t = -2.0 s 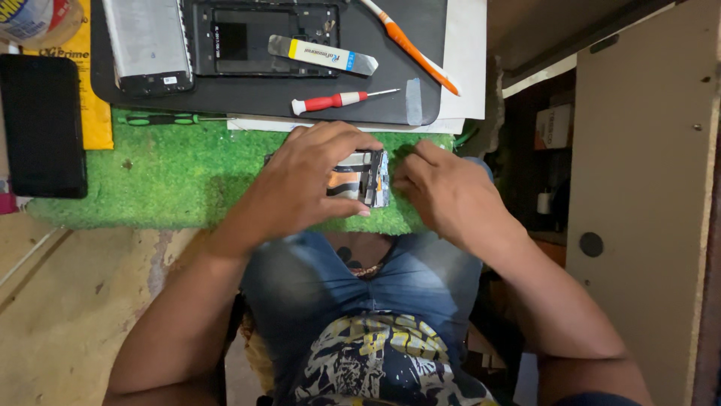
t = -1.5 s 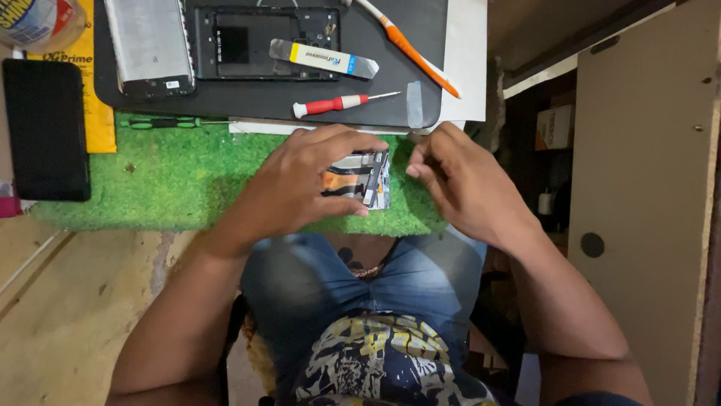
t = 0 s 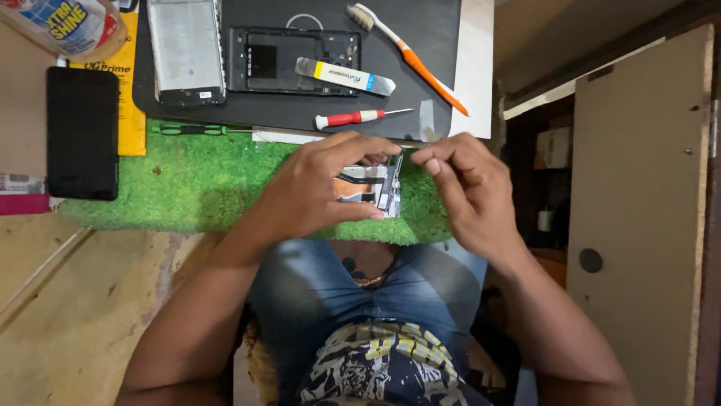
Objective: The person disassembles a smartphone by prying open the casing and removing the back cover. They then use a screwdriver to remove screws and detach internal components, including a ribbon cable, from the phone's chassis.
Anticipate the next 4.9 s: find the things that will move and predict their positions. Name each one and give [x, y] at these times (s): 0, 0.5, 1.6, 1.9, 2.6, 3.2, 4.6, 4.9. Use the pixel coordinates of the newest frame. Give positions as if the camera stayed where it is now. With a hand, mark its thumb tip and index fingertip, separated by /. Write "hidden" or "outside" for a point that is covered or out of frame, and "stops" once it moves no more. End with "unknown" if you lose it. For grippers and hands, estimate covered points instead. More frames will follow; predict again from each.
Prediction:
narrow black speaker module: [390, 182] [390, 190] [346, 176] [319, 176] [274, 168] stops
small translucent plastic strip: [412, 145] [414, 143] hidden hidden hidden [402, 157] [408, 160] [408, 160]
left hand: [381, 221]/[394, 152] [382, 230]/[397, 159] [340, 217]/[346, 147] [311, 211]/[320, 143] [255, 168]/[282, 133] [378, 237]/[386, 169] [382, 238]/[396, 172] [384, 240]/[394, 172]
right hand: [430, 159]/[421, 158] [422, 169]/[407, 168] [455, 168]/[432, 164] [448, 187]/[423, 167] [424, 179]/[408, 164] [419, 186]/[416, 158] [421, 188]/[432, 169] [410, 213]/[409, 195]

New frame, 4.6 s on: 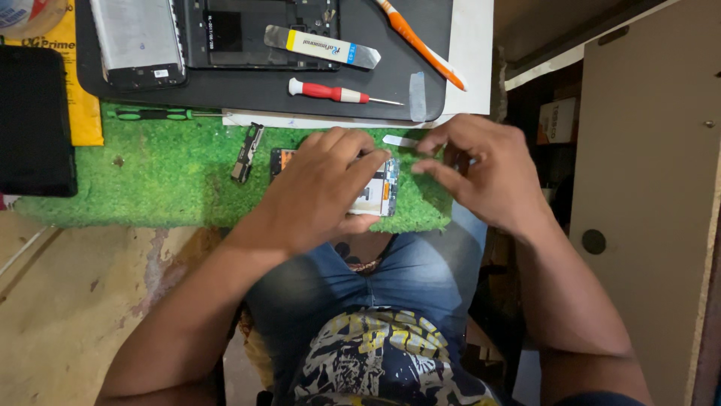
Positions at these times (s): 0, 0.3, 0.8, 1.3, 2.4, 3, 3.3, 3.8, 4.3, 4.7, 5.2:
red and white screwdriver: [338, 94] [338, 94] [338, 94] [338, 94] [338, 94] [347, 87] [408, 140] [401, 181] [426, 154] [425, 152] [421, 168]
tiny black rubber piece: hidden hidden [388, 166] [423, 158] [380, 146] stops
left hand: [373, 225]/[386, 155] [376, 228]/[385, 154] [374, 223]/[382, 155] [372, 224]/[383, 157] [373, 233]/[382, 160] [326, 112]/[329, 95] [367, 170]/[371, 145] [398, 193]/[392, 179] [364, 240]/[381, 169] [365, 237]/[381, 168] [369, 235]/[376, 164]
right hand: [414, 171]/[426, 150] [403, 198]/[402, 179] [407, 192]/[403, 182] [429, 161]/[436, 151] [414, 157]/[420, 137] [426, 139]/[437, 135] [412, 165]/[424, 145] [402, 182]/[410, 162] [425, 168]/[434, 121] [424, 167]/[434, 122] [419, 180]/[425, 151]

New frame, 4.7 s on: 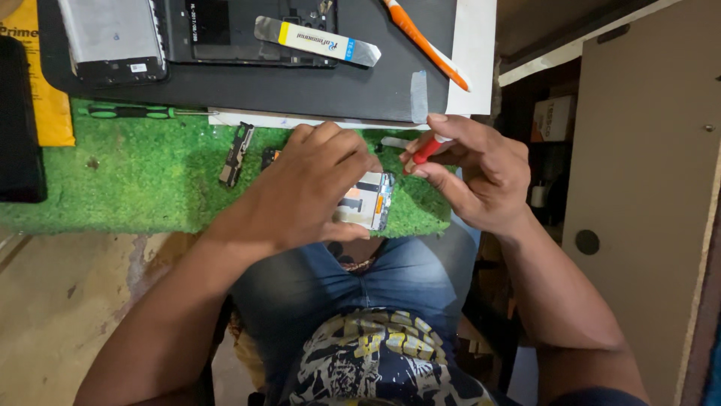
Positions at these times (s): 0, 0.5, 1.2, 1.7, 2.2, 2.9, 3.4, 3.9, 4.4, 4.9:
red and white screwdriver: [424, 153] [419, 169] [404, 170] [406, 165] [412, 141] [421, 148] [422, 155] [426, 154] [430, 149] [432, 149]
left hand: [360, 239]/[377, 169] [364, 237]/[372, 165] [369, 227]/[369, 158] [372, 224]/[370, 155] [370, 222]/[372, 155] [376, 187]/[373, 161] [374, 184]/[368, 170] stops
right hand: [421, 169]/[434, 122] [416, 182]/[424, 153] [422, 173]/[407, 158] [417, 168]/[405, 146] [412, 157]/[414, 115] [409, 156]/[429, 120] [405, 163]/[429, 131] [411, 158]/[430, 122] [428, 153]/[441, 115] [430, 152]/[440, 112]

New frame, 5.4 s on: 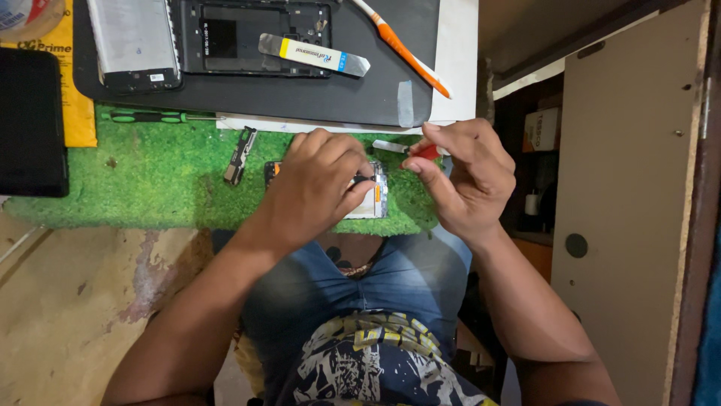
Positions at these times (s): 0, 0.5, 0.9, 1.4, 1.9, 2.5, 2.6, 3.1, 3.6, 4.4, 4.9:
red and white screwdriver: [424, 153] [418, 158] [424, 149] [433, 137] [460, 141] [469, 144] [468, 144] [444, 146] [441, 177] [433, 211] [431, 208]
left hand: [371, 191]/[363, 172] [372, 189]/[365, 172] [376, 198]/[367, 169] [380, 189]/[378, 169] [383, 176]/[378, 176] [339, 111]/[331, 103] [336, 109]/[332, 100] [362, 165]/[350, 146] [373, 226]/[376, 161] stops
right hand: [410, 162]/[427, 129] [423, 162]/[421, 120] [426, 157]/[431, 108] [440, 135]/[456, 90] [467, 138]/[491, 97] [475, 142]/[499, 102] [476, 142]/[500, 102] [444, 142]/[463, 107] [426, 185]/[425, 163] [425, 221]/[410, 205] [423, 213]/[410, 201]

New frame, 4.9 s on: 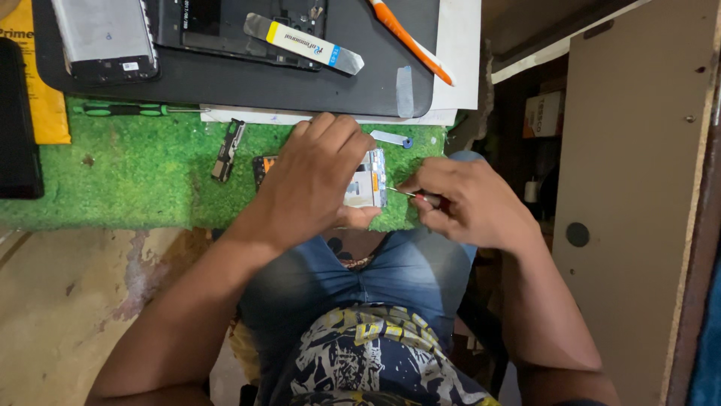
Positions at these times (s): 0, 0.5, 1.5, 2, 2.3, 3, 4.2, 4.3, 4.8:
red and white screwdriver: [430, 200] [430, 196] [429, 196] [427, 193] [425, 191] [421, 181] [429, 164] [429, 161] hidden
small circuit board with ribbon cable: [379, 179] [379, 179] [381, 174] [382, 175] [382, 174] [383, 173] [325, 148] [318, 141] [309, 115]
left hand: [373, 220]/[370, 149] [371, 218]/[370, 148] [382, 196]/[369, 147] [381, 194]/[370, 145] [382, 195]/[370, 146] [384, 201]/[374, 148] [308, 181]/[343, 130] [284, 157]/[344, 124] [269, 117]/[347, 116]
right hand: [422, 205]/[409, 193] [415, 201]/[410, 185] [416, 200]/[410, 184] [414, 194]/[415, 178] [416, 195]/[415, 182] [415, 186]/[417, 171] [423, 163]/[425, 154] [422, 161]/[424, 152] [388, 176]/[376, 158]

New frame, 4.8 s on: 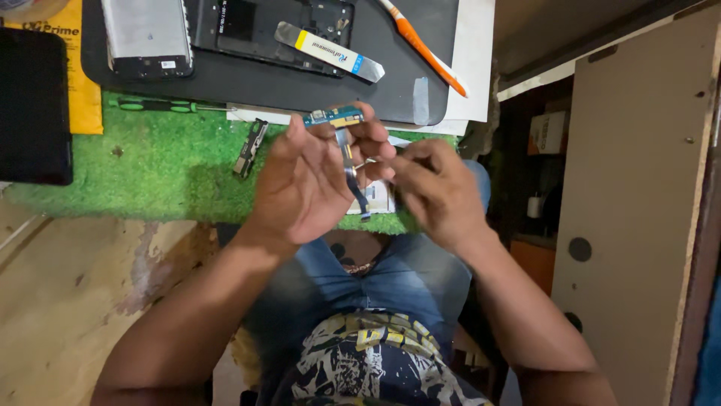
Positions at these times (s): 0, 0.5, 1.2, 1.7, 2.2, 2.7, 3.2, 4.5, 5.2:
small circuit board with ribbon cable: [333, 116] [357, 147] [422, 179] [419, 184] [423, 193] [437, 181] [430, 179] [421, 186] [426, 178]
left hand: [290, 119]/[363, 122] [347, 170]/[382, 129] [393, 205]/[384, 159] [385, 203]/[379, 189] [371, 192]/[364, 189] [333, 152]/[330, 156] [350, 171]/[346, 134] [395, 204]/[401, 192] [388, 198]/[386, 184]
right hand: [398, 183]/[387, 165] [403, 178]/[396, 156] [429, 183]/[431, 192] [425, 194]/[433, 202] [428, 199]/[439, 205] [446, 184]/[450, 193] [437, 180]/[438, 182] [426, 191]/[428, 197] [433, 181]/[429, 181]

